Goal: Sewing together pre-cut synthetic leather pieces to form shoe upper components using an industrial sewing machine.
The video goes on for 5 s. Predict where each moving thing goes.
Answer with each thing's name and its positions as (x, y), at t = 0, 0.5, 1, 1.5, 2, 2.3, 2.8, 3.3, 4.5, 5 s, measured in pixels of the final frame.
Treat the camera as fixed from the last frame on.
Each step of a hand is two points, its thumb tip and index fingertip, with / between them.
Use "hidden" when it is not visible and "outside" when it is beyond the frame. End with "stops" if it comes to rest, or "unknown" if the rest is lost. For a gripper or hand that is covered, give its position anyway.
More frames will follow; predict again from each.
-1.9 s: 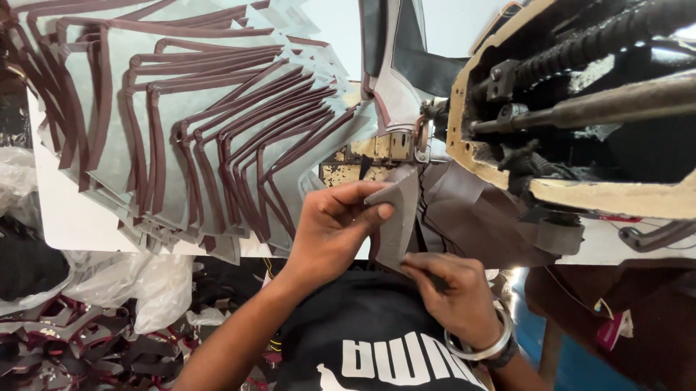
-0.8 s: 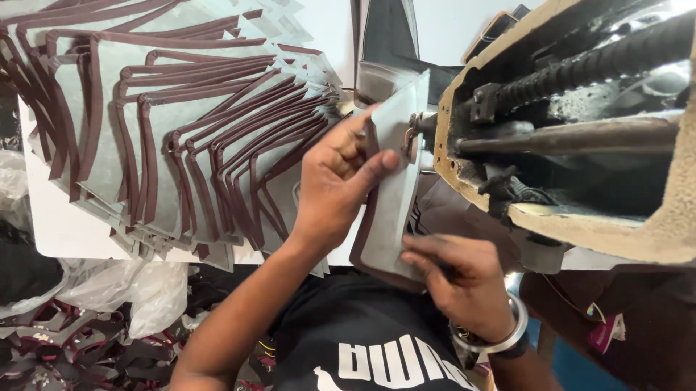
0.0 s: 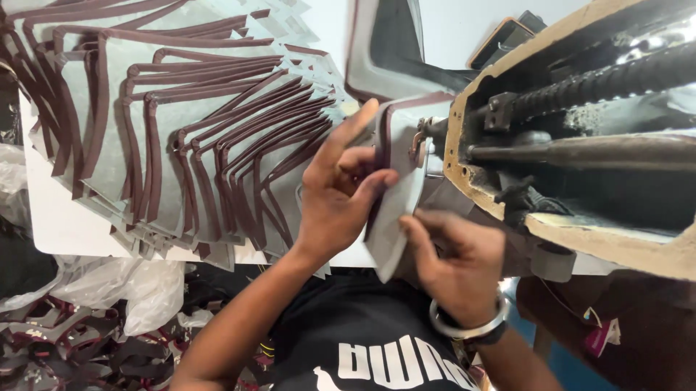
grey shoe panel with maroon trim: (400, 174) (401, 131) (397, 98) (375, 122) (375, 122) (375, 122) (375, 122) (375, 122) hidden hidden
grey shoe panel with maroon trim: hidden hidden hidden (299, 199) (331, 195) (374, 225) (376, 278) (368, 258) (406, 141) (396, 121)
dark brown leather piece: hidden hidden hidden (457, 228) (386, 211) (407, 246) hidden hidden hidden hidden
left hand: (389, 170)/(374, 119) (391, 200)/(398, 162) (398, 134)/(386, 85) (275, 200)/(277, 179) (318, 197)/(316, 191) (364, 225)/(377, 220) (380, 235)/(383, 212) (390, 177)/(394, 162) (396, 166)/(383, 115) (379, 216)/(390, 185)
right hand: (410, 222)/(415, 210) (407, 225)/(399, 223) (450, 238)/(476, 226) (473, 232)/(480, 228) (397, 233)/(396, 221) (402, 258)/(396, 246) (387, 331)/(383, 315) (373, 325)/(376, 313) (429, 212)/(432, 195) (396, 235)/(393, 230)

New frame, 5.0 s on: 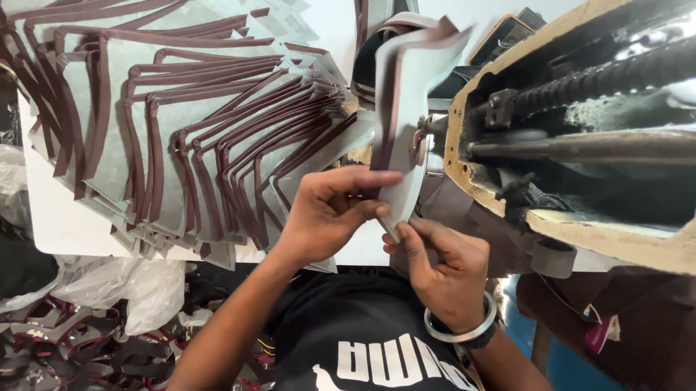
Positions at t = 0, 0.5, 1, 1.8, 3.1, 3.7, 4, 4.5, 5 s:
grey shoe panel with maroon trim: (402, 114) (408, 66) (365, 84) (365, 84) (365, 84) (365, 84) (365, 84) hidden hidden
grey shoe panel with maroon trim: hidden hidden (306, 188) (363, 229) (383, 237) (402, 153) (409, 138) (403, 113) (397, 86)
dark brown leather piece: hidden hidden (456, 228) (392, 226) hidden hidden hidden hidden hidden
left hand: (385, 209)/(397, 179) (412, 141)/(404, 92) (293, 199)/(289, 170) (357, 219)/(353, 214) (399, 168)/(403, 141) (398, 206)/(398, 183) (401, 167)/(395, 134) (381, 208)/(393, 186) (406, 151)/(404, 110)
right hand: (402, 228)/(399, 223) (450, 232)/(463, 218) (483, 235)/(483, 229) (404, 240)/(401, 232) (392, 294)/(393, 282) (430, 218)/(429, 199) (433, 203)/(433, 184) (398, 232)/(398, 226) (437, 232)/(443, 220)

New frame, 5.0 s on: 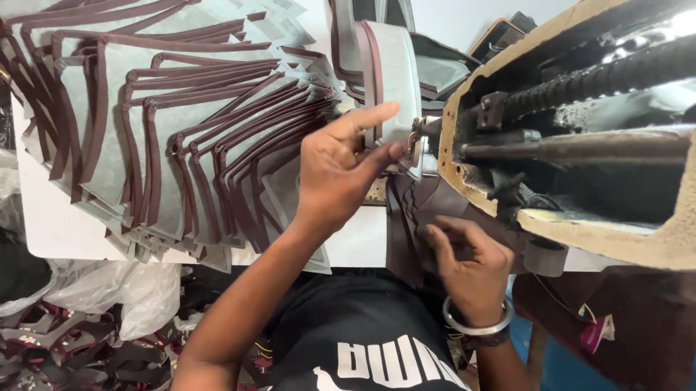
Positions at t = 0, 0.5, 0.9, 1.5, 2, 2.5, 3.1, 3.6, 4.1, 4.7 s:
grey shoe panel with maroon trim: (391, 87) (373, 103) (373, 103) (373, 103) (373, 103) (373, 103) hidden hidden hidden hidden
grey shoe panel with maroon trim: hidden (298, 191) (299, 189) (374, 235) (379, 265) (370, 246) (394, 156) (400, 140) (395, 118) (390, 69)
dark brown leather piece: hidden (448, 228) (430, 216) hidden hidden hidden hidden hidden hidden hidden
left hand: (400, 150)/(398, 110) (302, 192)/(283, 165) (284, 193)/(277, 180) (367, 221)/(376, 214) (384, 219)/(386, 200) (386, 169)/(391, 147) (386, 201)/(389, 180) (394, 158)/(383, 109) (380, 206)/(389, 171) (401, 129)/(386, 77)
right hand: (432, 230)/(438, 218) (456, 239)/(467, 238) (443, 234)/(449, 229) (402, 271)/(397, 262) (390, 317)/(386, 304) (374, 307)/(372, 292) (419, 229)/(411, 208) (416, 208)/(423, 195) (397, 224)/(393, 220) (442, 228)/(463, 217)

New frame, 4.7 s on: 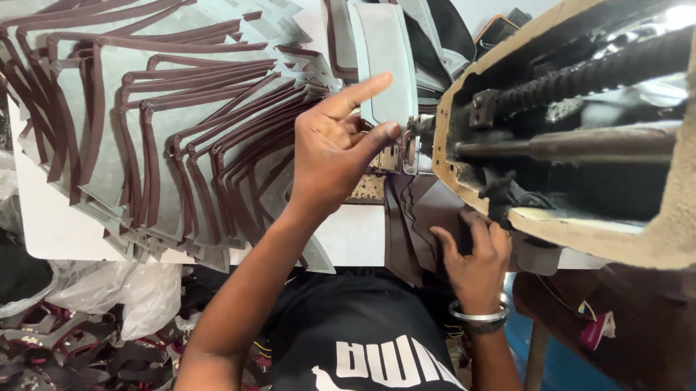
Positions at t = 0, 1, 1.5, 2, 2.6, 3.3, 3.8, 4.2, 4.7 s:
grey shoe panel with maroon trim: (384, 67) (364, 94) (364, 94) (364, 94) (364, 94) hidden hidden hidden hidden
grey shoe panel with maroon trim: hidden (370, 205) (381, 250) (369, 246) (388, 170) (390, 160) (394, 114) (379, 74) (363, 99)
left hand: (396, 127)/(381, 75) (352, 212)/(360, 206) (374, 217)/(378, 196) (384, 172)/(389, 157) (381, 205)/(384, 182) (375, 177)/(365, 132) (381, 185)/(388, 155) (386, 129)/(385, 93) (267, 182)/(272, 169)
right hand: (440, 226)/(461, 215) (392, 242)/(388, 231) (392, 303)/(389, 290) (375, 313)/(378, 303) (411, 241)/(402, 223) (401, 215)/(408, 204) (397, 222)/(392, 217) (435, 242)/(458, 227) (473, 231)/(478, 228)

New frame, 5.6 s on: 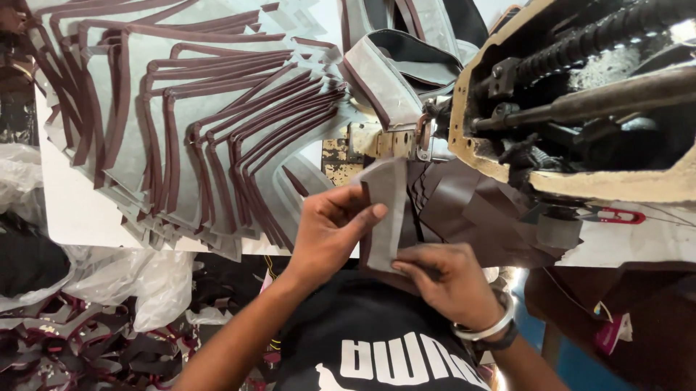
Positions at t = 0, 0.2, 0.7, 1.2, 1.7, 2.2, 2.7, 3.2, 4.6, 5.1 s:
grey shoe panel with maroon trim: (383, 215) (390, 229) (393, 242) (383, 228) (398, 169) (413, 119) (399, 111) (397, 66) (382, 66) (382, 66)
grey shoe panel with maroon trim: hidden hidden hidden hidden hidden hidden hidden hidden (381, 193) (382, 236)
left hand: (379, 212)/(383, 206) (384, 212)/(394, 195) (393, 211)/(399, 181) (396, 170)/(405, 144) (391, 178)/(389, 139) (399, 165)/(396, 137) (379, 192)/(390, 171) (402, 143)/(401, 103) (362, 214)/(371, 203) (378, 208)/(385, 190)
right hand: (400, 265)/(396, 258) (397, 277)/(397, 266) (396, 302)/(398, 291) (388, 290)/(388, 279) (413, 235)/(410, 218) (434, 181)/(434, 166) (400, 213)/(403, 207) (425, 220)/(429, 210) (398, 229)/(394, 218) (393, 283)/(394, 272)

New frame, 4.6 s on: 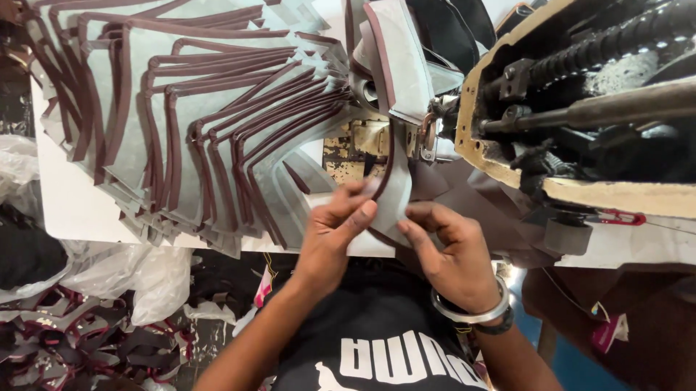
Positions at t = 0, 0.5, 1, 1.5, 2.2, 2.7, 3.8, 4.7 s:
grey shoe panel with maroon trim: (391, 190) (393, 232) (396, 229) (404, 184) (420, 110) (415, 84) (399, 56) (399, 56)
grey shoe panel with maroon trim: hidden hidden hidden hidden hidden hidden (278, 168) (382, 193)
dark brown leather piece: hidden hidden hidden hidden hidden hidden (457, 207) (417, 219)
left hand: (373, 210)/(382, 200) (390, 204)/(397, 187) (412, 173)/(419, 156) (409, 136)/(405, 98) (410, 144)/(403, 110) (396, 189)/(407, 159) (268, 175)/(261, 151) (373, 209)/(390, 207)
right hand: (408, 226)/(404, 215) (400, 281)/(401, 270) (393, 293)/(395, 280) (417, 247)/(417, 234) (435, 183)/(438, 170) (415, 207)/(416, 199) (469, 209)/(473, 200) (415, 224)/(414, 218)

